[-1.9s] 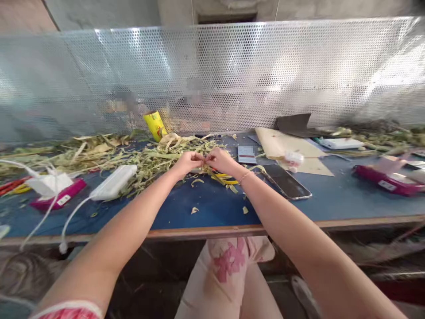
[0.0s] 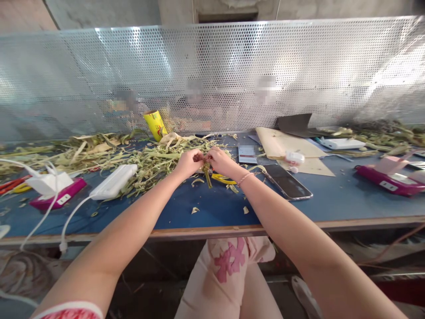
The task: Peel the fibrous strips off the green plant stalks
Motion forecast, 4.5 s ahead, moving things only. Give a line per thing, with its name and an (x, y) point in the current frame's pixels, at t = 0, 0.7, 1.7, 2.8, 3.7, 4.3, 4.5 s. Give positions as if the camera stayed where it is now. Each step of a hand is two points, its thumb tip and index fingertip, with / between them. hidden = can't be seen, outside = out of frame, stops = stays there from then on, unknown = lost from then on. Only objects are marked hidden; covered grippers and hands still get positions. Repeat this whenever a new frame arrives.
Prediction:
left hand: (203, 162)/(203, 161) (208, 154)/(205, 158) (207, 160)/(205, 158) (201, 160)/(203, 160) (203, 157)/(203, 157) (204, 159)/(204, 160) (206, 158)/(204, 159)

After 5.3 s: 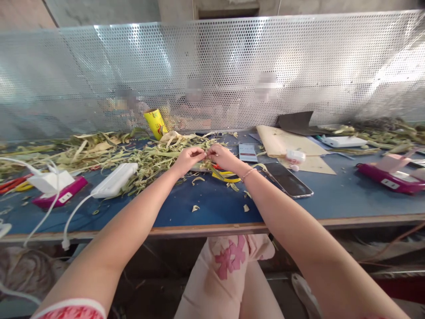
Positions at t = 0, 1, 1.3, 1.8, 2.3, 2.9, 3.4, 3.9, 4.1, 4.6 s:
short green plant stalk: (211, 166) (212, 165) (212, 166) (211, 166) (210, 169) (209, 170) (212, 168) (208, 170) (205, 173) (205, 172)

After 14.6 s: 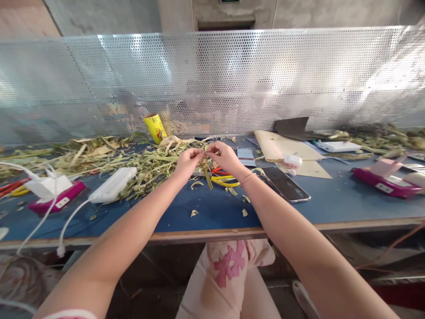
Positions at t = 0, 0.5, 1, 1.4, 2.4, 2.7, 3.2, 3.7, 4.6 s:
right hand: (207, 154)/(207, 154) (209, 157)/(209, 159) (209, 160)/(208, 162) (209, 161)/(207, 164) (209, 159)/(209, 161) stops

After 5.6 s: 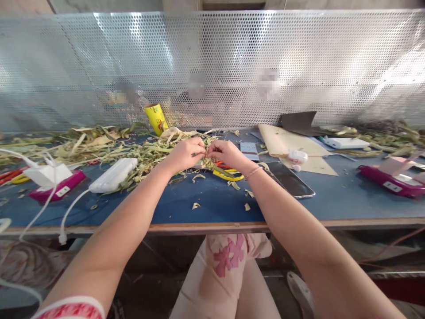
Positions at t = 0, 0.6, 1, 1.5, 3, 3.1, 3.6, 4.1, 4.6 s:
short green plant stalk: (211, 163) (210, 159) (211, 158) (212, 157) (209, 161) (209, 161) (202, 165) (204, 150) (206, 149)
left hand: (205, 154)/(206, 158) (202, 152)/(204, 156) (204, 150)/(205, 151) (204, 150)/(203, 150) (207, 150)/(208, 148) (206, 151)/(209, 147) (203, 148)/(208, 151) (205, 148)/(201, 144) (211, 152)/(206, 152)
right hand: (209, 154)/(210, 156) (206, 146)/(210, 151) (209, 145)/(212, 150) (211, 142)/(214, 147) (211, 143)/(214, 133) (213, 141)/(214, 133) (207, 146)/(211, 148) (216, 137)/(219, 138) (211, 141)/(212, 140)

